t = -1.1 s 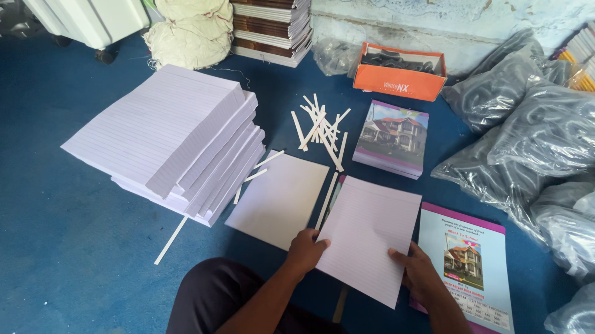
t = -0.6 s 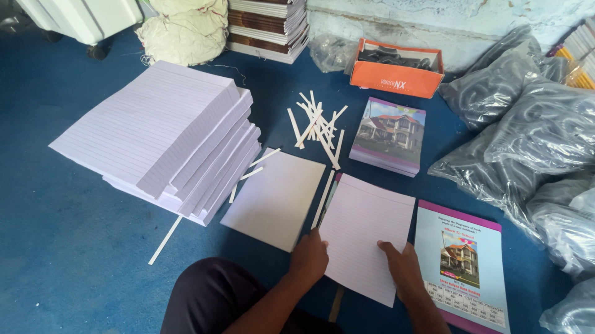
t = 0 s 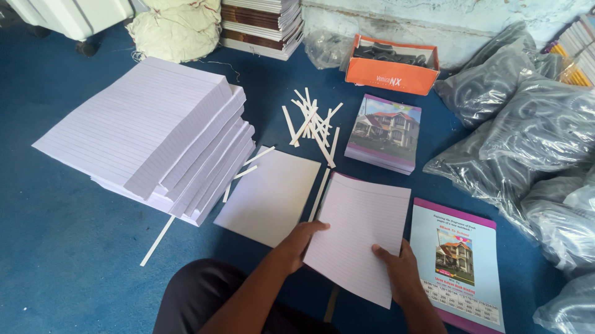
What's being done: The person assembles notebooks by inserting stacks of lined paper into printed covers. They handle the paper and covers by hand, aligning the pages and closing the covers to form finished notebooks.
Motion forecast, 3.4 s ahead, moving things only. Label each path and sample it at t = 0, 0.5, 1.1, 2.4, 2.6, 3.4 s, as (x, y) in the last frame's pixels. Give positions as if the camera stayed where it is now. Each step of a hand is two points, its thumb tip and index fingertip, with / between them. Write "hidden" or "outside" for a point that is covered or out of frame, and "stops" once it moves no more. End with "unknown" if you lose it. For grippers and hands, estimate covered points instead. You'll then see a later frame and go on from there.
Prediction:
thin stack of lined paper: (359, 237) (352, 233) (350, 219) (348, 209) (354, 218) (345, 235)
printed cover with large house photo: hidden hidden hidden (422, 217) (453, 213) (392, 224)
left hand: (327, 225)/(323, 230) (330, 228)/(322, 222) (326, 230)/(320, 208) (326, 222)/(320, 205) (331, 229)/(327, 211) (331, 236)/(324, 220)
right hand: (375, 246)/(388, 241) (372, 244)/(384, 235) (390, 228)/(387, 231) (449, 234)/(459, 226) (490, 238)/(505, 229) (429, 242)/(437, 233)

